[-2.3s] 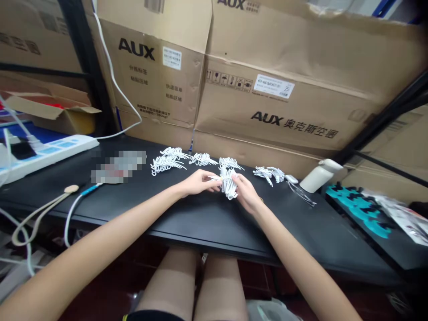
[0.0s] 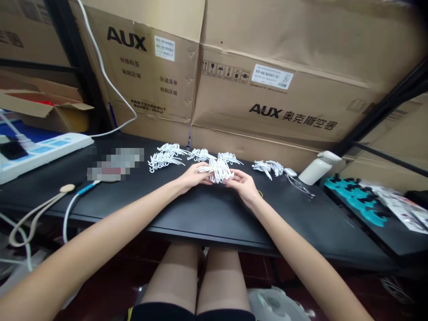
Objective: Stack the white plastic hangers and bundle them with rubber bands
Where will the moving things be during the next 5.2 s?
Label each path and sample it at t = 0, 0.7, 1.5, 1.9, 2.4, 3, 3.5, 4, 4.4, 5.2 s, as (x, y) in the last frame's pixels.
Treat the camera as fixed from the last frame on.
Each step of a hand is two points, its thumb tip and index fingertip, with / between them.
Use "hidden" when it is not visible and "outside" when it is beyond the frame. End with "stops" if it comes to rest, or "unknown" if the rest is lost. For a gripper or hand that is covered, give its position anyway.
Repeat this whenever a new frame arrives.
stacked bundle of white plastic hangers: (219, 171) (217, 173) (226, 176) (225, 176) (243, 170) (262, 166) (269, 179) (277, 176) (276, 180) (276, 180)
loose pile of white plastic hangers: (163, 160) (163, 160) (163, 160) (163, 160) (163, 160) (163, 160) (163, 160) (163, 160) (160, 160) (173, 164)
left hand: (218, 173)/(213, 172) (217, 174)/(215, 167) (216, 179)/(216, 171) (217, 172)/(214, 171) (214, 165)/(212, 167) (214, 167)/(211, 168) (214, 168)/(211, 169) (214, 171)/(211, 172) (194, 157)/(192, 155) (188, 165)/(184, 157)
right hand: (223, 183)/(226, 173) (221, 189)/(222, 173) (226, 178)/(227, 171) (224, 180)/(227, 171) (242, 167)/(240, 167) (254, 163)/(257, 162) (264, 175)/(266, 174) (278, 169)/(276, 173) (281, 167)/(281, 167) (282, 167)/(284, 166)

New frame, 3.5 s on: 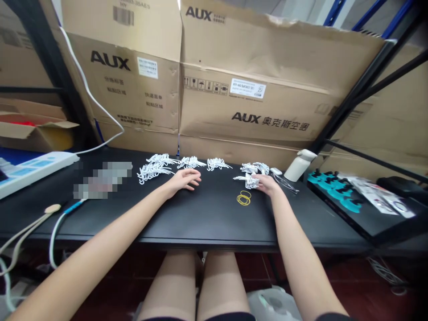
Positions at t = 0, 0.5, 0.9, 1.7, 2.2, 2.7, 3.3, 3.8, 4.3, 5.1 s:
loose pile of white plastic hangers: (153, 171) (153, 171) (149, 173) (163, 175) (198, 186) (204, 189) (203, 185) (201, 185) (196, 185) (196, 185)
white plastic hanger: hidden hidden hidden hidden hidden hidden (220, 187) (220, 190) (211, 188) (189, 170)
left hand: (202, 176)/(200, 176) (202, 178)/(200, 179) (182, 166)/(181, 164) (178, 175)/(174, 167) (203, 190)/(202, 178) (207, 200)/(211, 181) (203, 190)/(206, 181) (208, 193)/(209, 179) (209, 183)/(206, 189) (196, 168)/(192, 175)
right hand: (251, 177)/(253, 177) (263, 170)/(262, 175) (265, 169)/(266, 168) (266, 169)/(268, 167) (213, 184)/(211, 184) (213, 187)/(210, 184) (226, 184)/(222, 184) (224, 185)/(220, 186) (216, 185)/(215, 184) (211, 186)/(211, 184)

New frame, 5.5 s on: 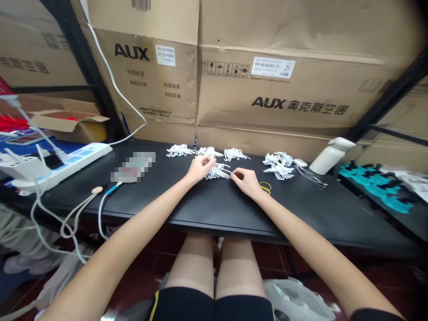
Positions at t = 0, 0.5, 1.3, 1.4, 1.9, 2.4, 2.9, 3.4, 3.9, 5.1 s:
white plastic hanger: hidden hidden hidden hidden (224, 172) (229, 173) (230, 163) (220, 165) (219, 167) (219, 171)
left hand: (216, 160)/(211, 167) (217, 162)/(214, 168) (206, 153)/(204, 145) (201, 153)/(204, 145) (223, 176)/(215, 174) (215, 171)/(211, 172) (216, 154)/(217, 162) (215, 153)/(215, 161) (216, 154)/(215, 160) (219, 157)/(220, 162)
right hand: (232, 175)/(232, 179) (236, 173)/(235, 178) (232, 173)/(232, 179) (232, 173)/(233, 178) (231, 175)/(233, 182) (240, 174)/(241, 180) (243, 164)/(242, 168) (232, 170)/(231, 174) (229, 172)/(227, 175) (228, 174)/(228, 176)

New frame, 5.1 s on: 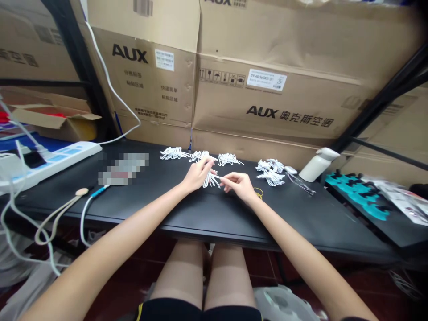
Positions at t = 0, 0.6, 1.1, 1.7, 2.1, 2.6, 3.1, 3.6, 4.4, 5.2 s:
white plastic hanger: (208, 167) (211, 169) hidden hidden hidden hidden hidden hidden hidden (211, 178)
white plastic hanger: hidden hidden hidden (218, 177) (227, 178) (226, 167) (217, 170) (213, 174) hidden hidden
right hand: (222, 179)/(221, 181) (222, 180)/(222, 184) (221, 182)/(220, 184) (229, 184)/(227, 186) (237, 183)/(235, 184) (234, 173)/(235, 174) (225, 179)/(226, 180) (221, 181)/(221, 182) (219, 183)/(220, 183) (216, 187)/(215, 194)

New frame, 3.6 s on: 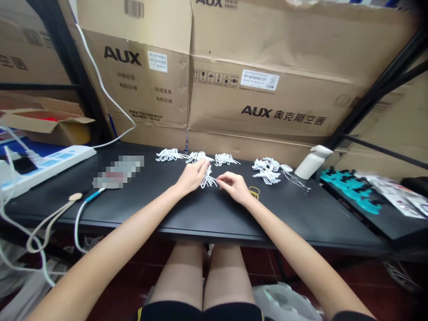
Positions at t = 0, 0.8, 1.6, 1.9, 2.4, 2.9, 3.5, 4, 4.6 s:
white plastic hanger: hidden hidden hidden hidden hidden hidden (211, 177) (223, 176) (209, 172)
left hand: (208, 164)/(211, 169) (212, 166)/(213, 173) (216, 168)/(219, 175) (215, 167)/(218, 173) (215, 168)/(218, 171) (206, 159)/(209, 165) (206, 163)/(205, 173) (208, 163)/(206, 173) (204, 159)/(204, 168)
right hand: (217, 182)/(217, 182) (215, 183)/(216, 184) (212, 188)/(212, 194) (216, 185)/(216, 193) (214, 180)/(215, 188) (209, 172)/(212, 184) (216, 181)/(216, 184) (230, 180)/(228, 181) (213, 177)/(214, 177)

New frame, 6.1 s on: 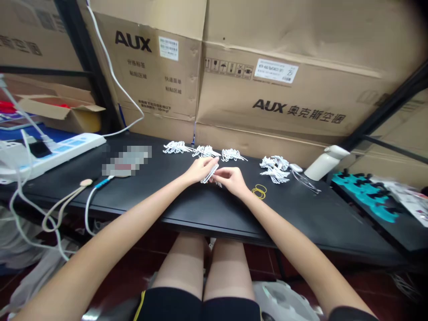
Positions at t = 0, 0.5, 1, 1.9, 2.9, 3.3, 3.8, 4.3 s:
white plastic hanger: (210, 173) (212, 176) (213, 173) (212, 168) (200, 159) (201, 158) (204, 162) hidden
white plastic hanger: hidden hidden hidden hidden hidden (229, 168) (225, 164) (215, 168)
left hand: (219, 158)/(217, 169) (223, 167)/(224, 171) (223, 165)/(225, 166) (224, 167)/(224, 170) (210, 158)/(209, 161) (210, 157)/(209, 162) (215, 160)/(215, 164) unknown
right hand: (211, 177)/(211, 176) (217, 178)/(218, 176) (215, 178)/(217, 175) (213, 175)/(221, 173) (217, 176)/(216, 178) (235, 173)/(235, 175) (232, 167)/(232, 170) (221, 172)/(221, 175)

